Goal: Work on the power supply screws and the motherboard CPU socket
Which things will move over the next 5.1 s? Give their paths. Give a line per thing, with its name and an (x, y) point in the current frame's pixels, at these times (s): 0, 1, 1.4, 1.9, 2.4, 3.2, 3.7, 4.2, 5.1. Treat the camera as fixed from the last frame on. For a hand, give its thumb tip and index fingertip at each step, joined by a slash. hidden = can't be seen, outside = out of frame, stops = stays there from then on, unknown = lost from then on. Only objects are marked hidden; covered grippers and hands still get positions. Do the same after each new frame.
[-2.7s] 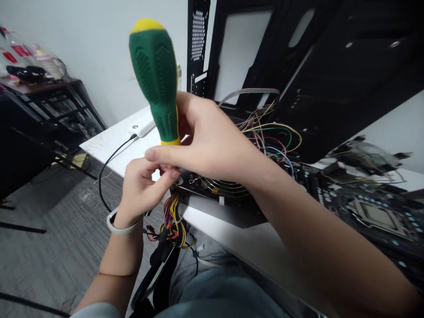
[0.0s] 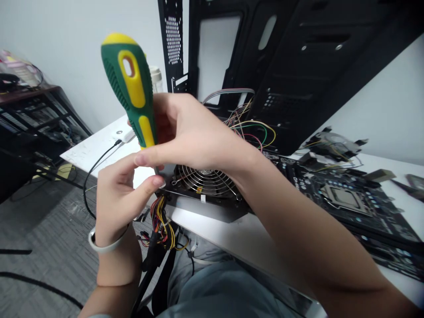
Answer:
green and yellow screwdriver: (138, 108) (130, 114) (133, 114) (155, 116) (149, 112) (157, 117) (138, 112) (129, 113) (144, 112)
left hand: (165, 174)/(165, 163) (162, 171)/(166, 170) (160, 170)/(167, 175) (162, 172)/(168, 167) (162, 172)/(165, 175) (163, 170)/(174, 170) (165, 174)/(160, 171) (158, 172)/(168, 173) (159, 173)/(166, 173)
right hand: (133, 161)/(136, 133) (125, 174)/(136, 143) (149, 159)/(115, 114) (143, 165)/(145, 139) (115, 156)/(146, 143) (158, 154)/(123, 113) (127, 164)/(139, 137) (142, 170)/(116, 133) (118, 163)/(149, 154)

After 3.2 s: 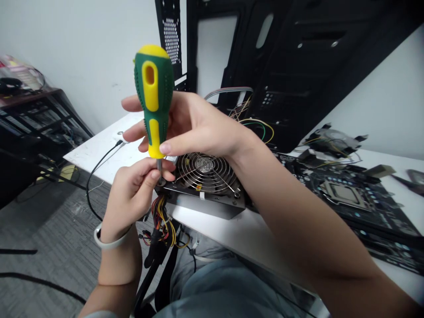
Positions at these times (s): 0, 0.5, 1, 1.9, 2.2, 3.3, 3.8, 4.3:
green and yellow screwdriver: (156, 117) (137, 112) (128, 113) (143, 112) (130, 112) (137, 110) (133, 116) (142, 111)
left hand: (163, 168)/(173, 168) (165, 172)/(160, 169) (158, 170)/(168, 171) (158, 171)/(166, 171) (158, 172)/(168, 178) (160, 173)/(162, 179) (164, 176)/(166, 179) (164, 173)/(163, 176)
right hand: (157, 152)/(123, 113) (127, 163)/(139, 136) (142, 168)/(116, 133) (119, 162)/(149, 153) (143, 160)/(104, 127) (135, 157)/(150, 141) (144, 168)/(117, 136) (144, 157)/(127, 136)

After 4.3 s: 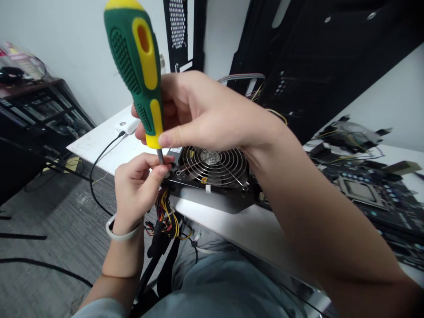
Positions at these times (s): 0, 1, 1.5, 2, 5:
green and yellow screwdriver: (146, 93) (148, 93) (148, 96) (135, 91) hidden
black power supply with fan grille: (209, 169) (209, 169) (209, 169) (209, 169) (222, 163)
left hand: (168, 165)/(167, 168) (166, 166)/(176, 159) (172, 169)/(165, 171) (168, 167)/(163, 178) (256, 206)/(238, 185)
right hand: (147, 146)/(129, 122) (155, 148)/(155, 131) (158, 151)/(144, 133) (153, 147)/(150, 125) unknown

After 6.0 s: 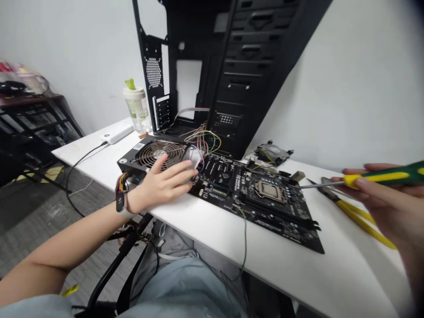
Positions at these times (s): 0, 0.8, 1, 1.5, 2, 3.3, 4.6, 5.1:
green and yellow screwdriver: (371, 179) (368, 193) (341, 202) (324, 196) (327, 201) (331, 200) stops
black power supply with fan grille: (159, 161) (142, 143) (152, 145) stops
left hand: (189, 182)/(187, 187) (166, 158)/(177, 152) (202, 163)/(214, 153) (231, 207)/(243, 208) (244, 233)/(247, 236) unknown
right hand: (337, 178)/(355, 171) (345, 184)/(355, 189) (326, 199)/(332, 198) (316, 201)/(326, 201) (316, 200)/(328, 203) (299, 202)/(295, 195) (283, 220)/(272, 208) (280, 225)/(268, 206)

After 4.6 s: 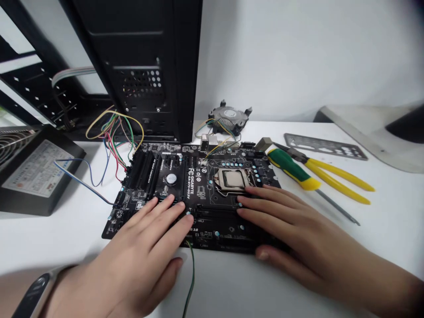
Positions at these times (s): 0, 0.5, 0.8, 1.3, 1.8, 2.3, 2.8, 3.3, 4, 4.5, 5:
left hand: (173, 247)/(190, 221) (176, 243)/(190, 215) (169, 233)/(187, 222) (170, 233)/(186, 227) (168, 244)/(194, 234) (177, 251)/(197, 236) (175, 252)/(198, 238) unknown
right hand: (254, 241)/(236, 215) (251, 245)/(231, 214) (252, 245)/(231, 215) (253, 243)/(233, 219) (259, 246)/(239, 228) (262, 250)/(244, 235) (260, 252)/(244, 240) (262, 252)/(247, 243) (263, 249)/(245, 244) (265, 248)/(246, 243) (262, 250)/(245, 243)

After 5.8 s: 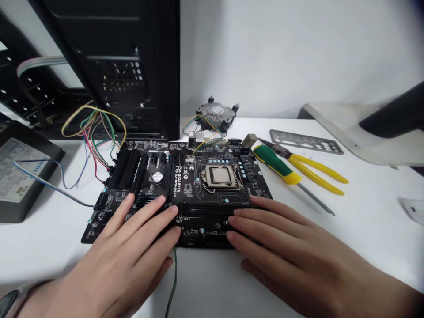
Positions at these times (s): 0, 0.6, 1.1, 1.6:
right hand: (247, 251)/(226, 238) (250, 258)/(233, 248) (245, 247)/(236, 244) (241, 264)/(223, 249)

